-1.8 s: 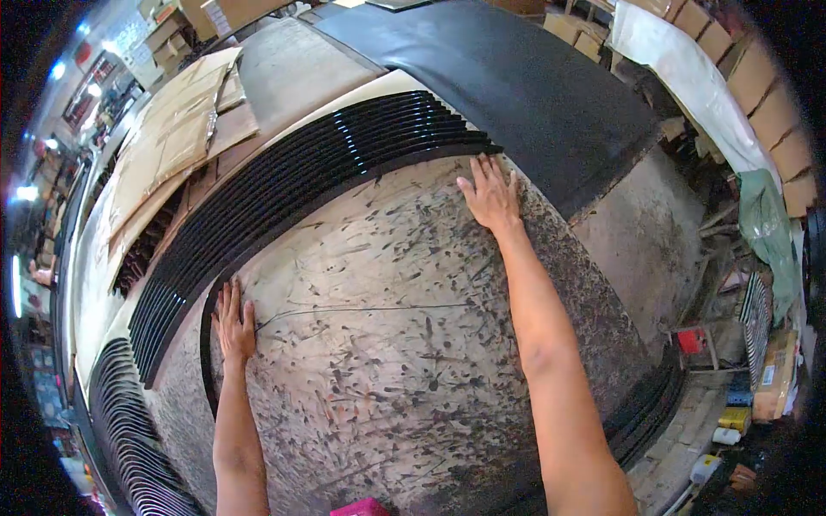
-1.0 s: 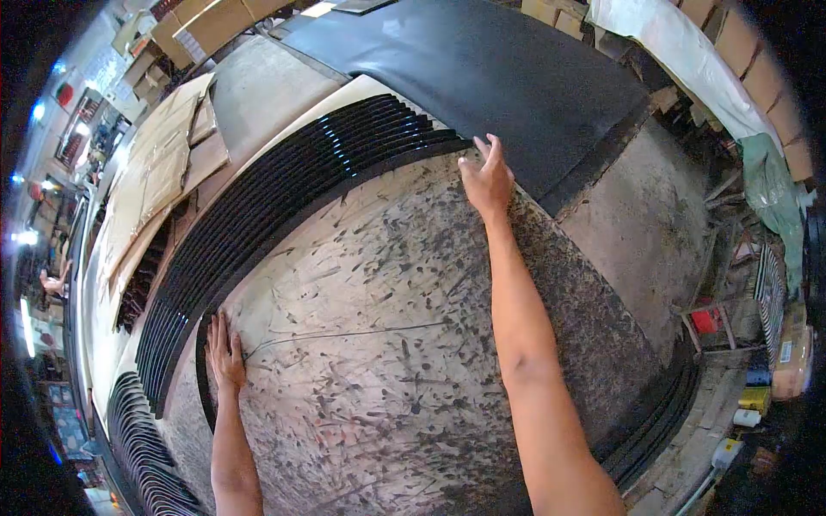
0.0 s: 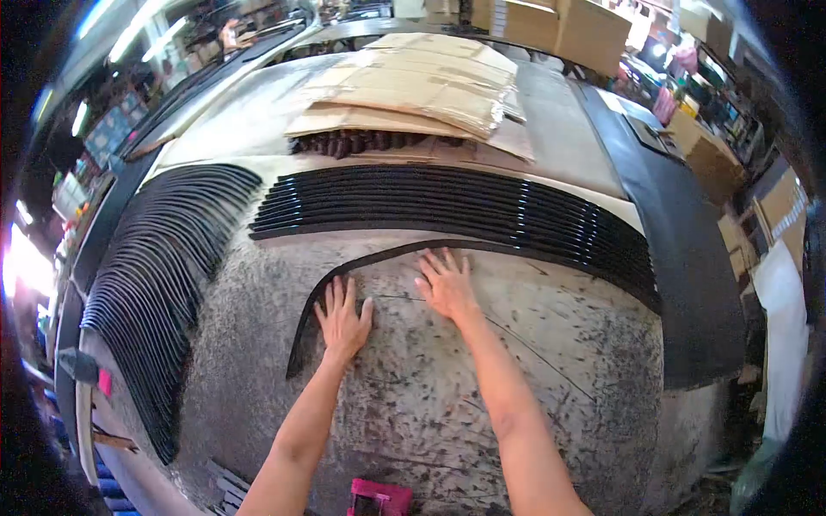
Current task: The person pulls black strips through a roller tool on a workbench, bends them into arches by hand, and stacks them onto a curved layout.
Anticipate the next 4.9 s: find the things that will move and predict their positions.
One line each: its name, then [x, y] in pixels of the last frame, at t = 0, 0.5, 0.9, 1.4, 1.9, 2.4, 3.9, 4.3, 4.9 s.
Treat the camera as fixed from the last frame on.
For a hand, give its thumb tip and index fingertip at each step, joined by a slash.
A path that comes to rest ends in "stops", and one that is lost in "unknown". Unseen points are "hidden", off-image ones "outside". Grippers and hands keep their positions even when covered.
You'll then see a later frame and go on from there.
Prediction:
long black strip: [471, 244] [441, 230] [423, 231] [461, 230] stops
left hand: [369, 303]/[349, 280] [336, 265]/[325, 242] [295, 262]/[283, 243] [289, 296]/[273, 277] [288, 467]/[276, 442] outside outside outside/[384, 507] [286, 495]/[291, 491]
right hand: [419, 282]/[422, 260] [410, 269]/[416, 247] [410, 268]/[417, 248] [422, 320]/[436, 296] [479, 496]/[496, 475] outside outside outside outside

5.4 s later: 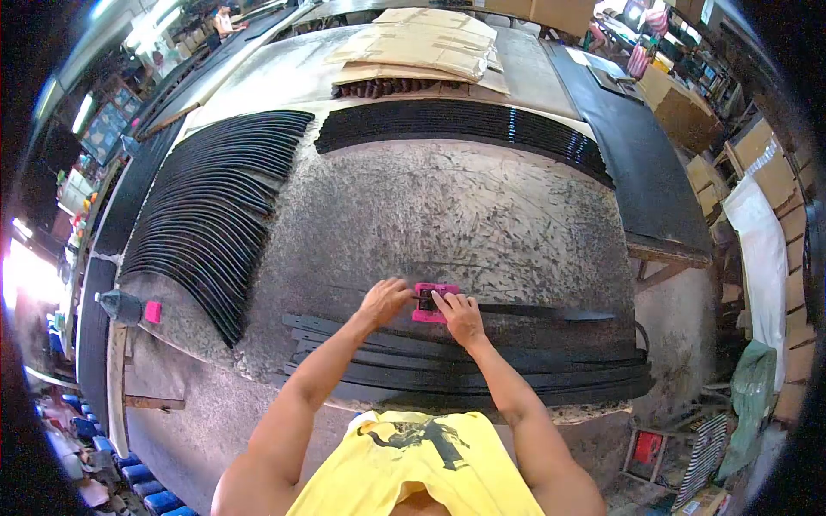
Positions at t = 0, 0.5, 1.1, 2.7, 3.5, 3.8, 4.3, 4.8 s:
long black strip: [510, 310] [377, 296] [285, 297] hidden [501, 301] [450, 296] [334, 298] [242, 296]
left hand: [405, 301]/[408, 297] [260, 293]/[259, 290] [146, 299]/[145, 296] unknown
right hand: [449, 310]/[436, 293] [449, 309]/[435, 292] [423, 307]/[406, 288] unknown

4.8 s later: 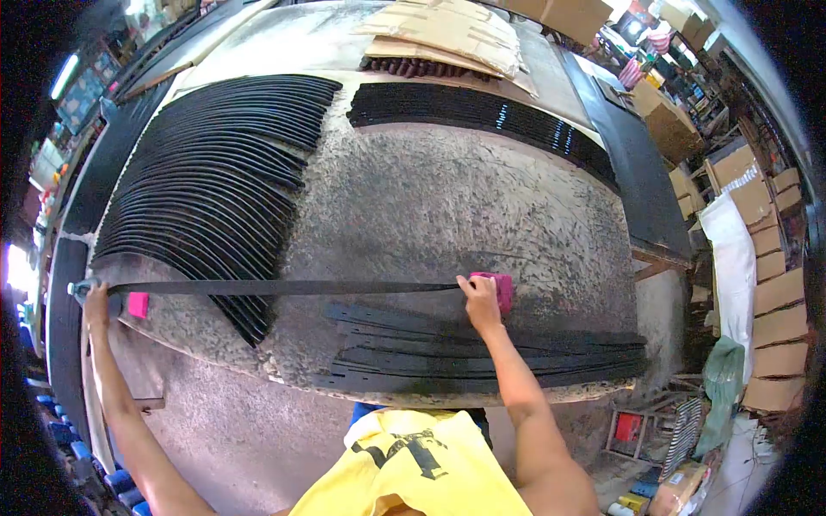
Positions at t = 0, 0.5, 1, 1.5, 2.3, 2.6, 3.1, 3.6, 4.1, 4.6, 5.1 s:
long black strip: [284, 286] [400, 258] [558, 197] [534, 194] [514, 166] [515, 140] [541, 144] [558, 151] [577, 159] stops
left hand: [101, 291]/[103, 283] [130, 271]/[134, 269] [418, 207]/[416, 210] [371, 224]/[377, 232] [478, 184]/[473, 167] [488, 157]/[481, 142] stops
right hand: [471, 293]/[460, 279] [535, 271]/[536, 258] [590, 278]/[586, 272] [598, 272]/[592, 279] [539, 205]/[545, 194] [540, 174]/[546, 166] [568, 176]/[576, 173] [594, 188]/[601, 187] [622, 198]/[636, 202] stops

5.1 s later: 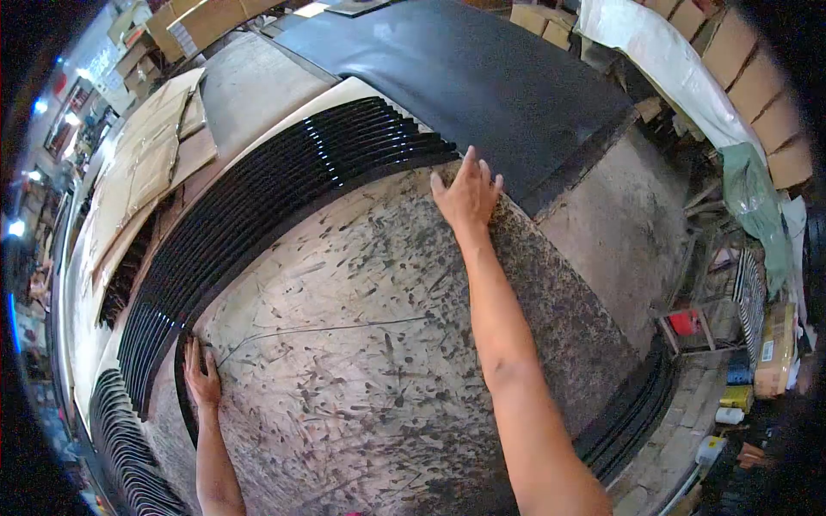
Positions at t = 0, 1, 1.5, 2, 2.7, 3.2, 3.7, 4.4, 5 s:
long black strip: [284, 226] [289, 225] [241, 255] [193, 308] [181, 328] [208, 294] stops
left hand: [207, 354]/[195, 337] [207, 354]/[195, 336] [220, 402]/[202, 393] [192, 403]/[174, 392] [164, 421]/[153, 412] [162, 424]/[150, 417] [196, 458]/[184, 450] unknown
right hand: [438, 171]/[478, 145] [441, 176]/[479, 149] [281, 307]/[293, 265] [200, 363]/[191, 337] [198, 363]/[191, 335] [215, 336]/[215, 309] [228, 323]/[225, 296] [386, 477]/[386, 446] outside/[424, 498]

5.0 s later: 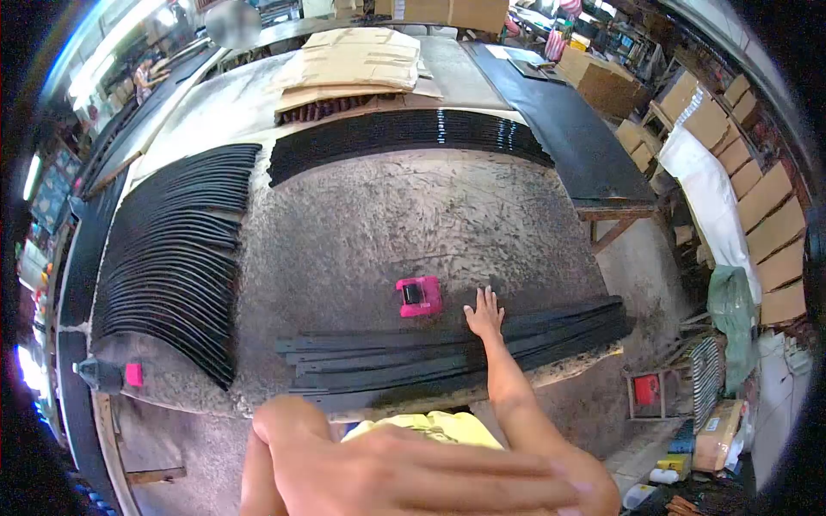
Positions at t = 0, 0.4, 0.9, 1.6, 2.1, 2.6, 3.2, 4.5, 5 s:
long black strip: hidden hidden hidden hidden hidden hidden hidden [501, 345] [516, 332]
left hand: outside outside outside outside outside outside outside [431, 376]/[422, 364] [411, 349]/[381, 357]
right hand: [467, 306]/[481, 289] [464, 324]/[476, 306] [463, 324]/[476, 307] unknown

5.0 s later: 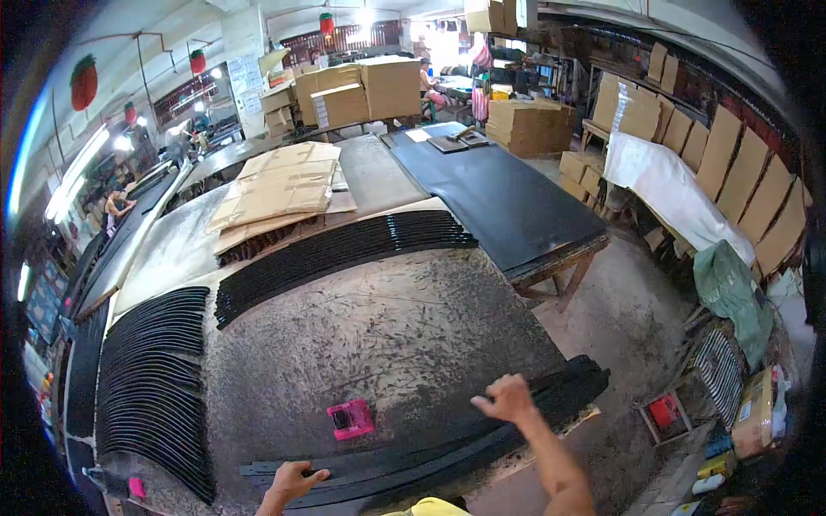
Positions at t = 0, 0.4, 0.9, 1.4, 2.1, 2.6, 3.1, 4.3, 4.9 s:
long black strip: [432, 445] [471, 430] [480, 413] [485, 407] [481, 380] [484, 366] [468, 373] [421, 393] [389, 405]
left hand: [328, 472]/[308, 479] [385, 459]/[377, 446] [435, 460]/[422, 431] [466, 446]/[460, 424] [390, 434]/[385, 442] [350, 426]/[353, 431] [362, 406]/[361, 404] [294, 430]/[294, 427] [277, 441]/[278, 435]
right hand: [475, 403]/[494, 399] [517, 379]/[533, 378] [511, 379]/[524, 378] [506, 386]/[521, 383] [556, 311]/[568, 312] [593, 275]/[606, 279] [396, 383]/[396, 370] [359, 421]/[342, 410] [358, 420]/[338, 409]

